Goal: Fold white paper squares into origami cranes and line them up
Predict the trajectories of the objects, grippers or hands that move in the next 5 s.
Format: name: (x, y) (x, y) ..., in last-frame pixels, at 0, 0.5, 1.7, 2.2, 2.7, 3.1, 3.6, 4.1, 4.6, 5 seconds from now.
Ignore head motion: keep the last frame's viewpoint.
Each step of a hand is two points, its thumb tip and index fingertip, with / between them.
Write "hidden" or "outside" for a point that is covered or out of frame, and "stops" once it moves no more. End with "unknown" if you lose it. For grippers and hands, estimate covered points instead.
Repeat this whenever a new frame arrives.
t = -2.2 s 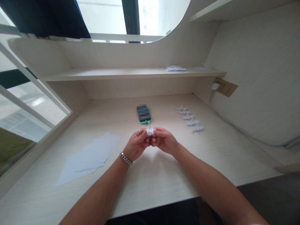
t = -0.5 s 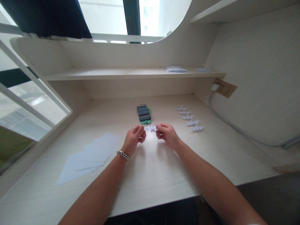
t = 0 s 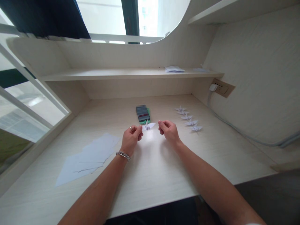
white origami crane: (148, 127) (150, 127) (184, 109) (194, 107) (191, 107) stops
left hand: (143, 126)/(140, 134) (147, 128)/(146, 134) (153, 139)/(150, 145) (152, 137)/(148, 143) (152, 137)/(149, 143) (152, 137)/(148, 143) (152, 137)/(149, 143) (152, 137)/(149, 143) (154, 138)/(151, 143) (154, 140)/(152, 144)
right hand: (158, 121)/(160, 128) (152, 128)/(153, 131) (187, 110)/(187, 111) (195, 108)/(195, 108) (193, 108)/(193, 108) (193, 108)/(193, 108) (192, 108)/(193, 108) (196, 110)/(195, 110) (206, 129)/(204, 130) (157, 135)/(156, 136)

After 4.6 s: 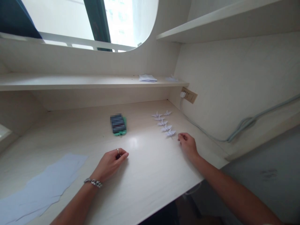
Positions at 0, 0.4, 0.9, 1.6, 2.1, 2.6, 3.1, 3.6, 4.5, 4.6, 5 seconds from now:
white paper square: (51, 181) (51, 181) (54, 181) (58, 180) (57, 174) (116, 162) (123, 154) (134, 162) (136, 171) (136, 170) (135, 168)
left hand: (128, 153)/(127, 159) (129, 155)/(128, 159) (74, 170)/(75, 167) (47, 192)/(36, 190) (47, 182)/(41, 190) (106, 166)/(106, 176) (110, 169)/(110, 159) (124, 178)/(129, 175) (128, 183)/(130, 181) (127, 180)/(129, 180) (126, 171)/(125, 169)
right hand: (179, 135)/(178, 136) (134, 148)/(132, 149) (127, 151)/(126, 152) (127, 156)/(127, 158) (127, 156)/(127, 158) (121, 155)/(124, 157) (128, 150)/(131, 151) (138, 159)/(140, 153) (145, 175)/(141, 176) (145, 173)/(141, 174) (142, 165)/(142, 161)

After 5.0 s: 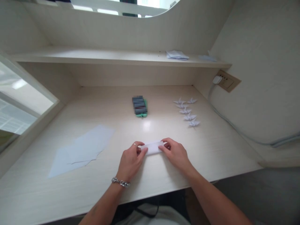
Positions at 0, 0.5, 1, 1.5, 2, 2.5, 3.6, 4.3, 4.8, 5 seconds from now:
right hand: (161, 147)/(161, 142) (161, 144)/(164, 146) (162, 144)/(164, 146) (162, 144)/(165, 146) (161, 143)/(165, 146) (162, 144)/(165, 147) (162, 143)/(164, 146) (161, 143)/(165, 146) (162, 144)/(167, 145) (162, 143)/(166, 144)

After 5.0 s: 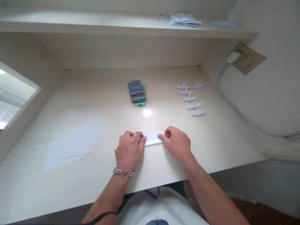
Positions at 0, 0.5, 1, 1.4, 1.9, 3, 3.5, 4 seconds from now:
white paper square: (152, 139) (150, 139) (150, 140) (151, 140) (152, 142) (157, 140) (159, 141) (150, 141)
left hand: (144, 137)/(143, 138) (144, 138)/(142, 137) (148, 156)/(152, 145) (154, 159)/(156, 147) (153, 160)/(155, 147) (148, 148)/(148, 151) (150, 145)/(150, 146) (144, 138)/(142, 138)
right hand: (161, 135)/(166, 135) (151, 155)/(150, 142) (150, 156)/(149, 143) (164, 152)/(160, 142) (155, 159)/(153, 145) (165, 156)/(164, 145) (166, 147)/(164, 138) (158, 135)/(158, 137)

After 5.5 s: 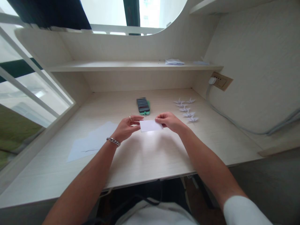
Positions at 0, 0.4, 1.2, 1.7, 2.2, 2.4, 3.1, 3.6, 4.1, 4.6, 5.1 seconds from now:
white paper square: (151, 126) (149, 127) (151, 128) (145, 130) (143, 129) (143, 131) (143, 130) (143, 130) (144, 133) (143, 131) (142, 132)
left hand: (143, 127)/(143, 119) (148, 125)/(145, 126) (150, 128)/(149, 129) (148, 125)/(147, 126) (146, 127)/(146, 125) (146, 127)/(146, 125) (144, 126)/(146, 126) (144, 125)/(145, 127) (147, 128)/(148, 128) (143, 125)/(146, 122) (145, 124)/(145, 123)
right hand: (154, 120)/(156, 122) (154, 119)/(153, 123) (153, 121)/(156, 123) (150, 126)/(152, 126) (149, 125)/(148, 125) (150, 126)/(148, 125) (152, 126)/(149, 123) (154, 121)/(150, 122) (148, 128)/(146, 128) stops

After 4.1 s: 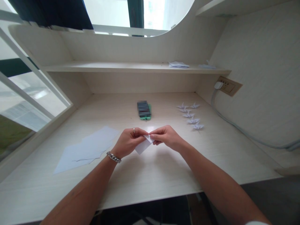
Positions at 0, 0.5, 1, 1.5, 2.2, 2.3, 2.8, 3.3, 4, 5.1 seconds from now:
left hand: (148, 136)/(149, 136) (143, 134)/(146, 130) (146, 132)/(146, 131) (148, 134)/(146, 131) (148, 135)/(146, 133) (148, 135)/(146, 133) (147, 135)/(146, 132) (149, 136)/(147, 134) (147, 135)/(146, 133) (148, 134)/(146, 137)

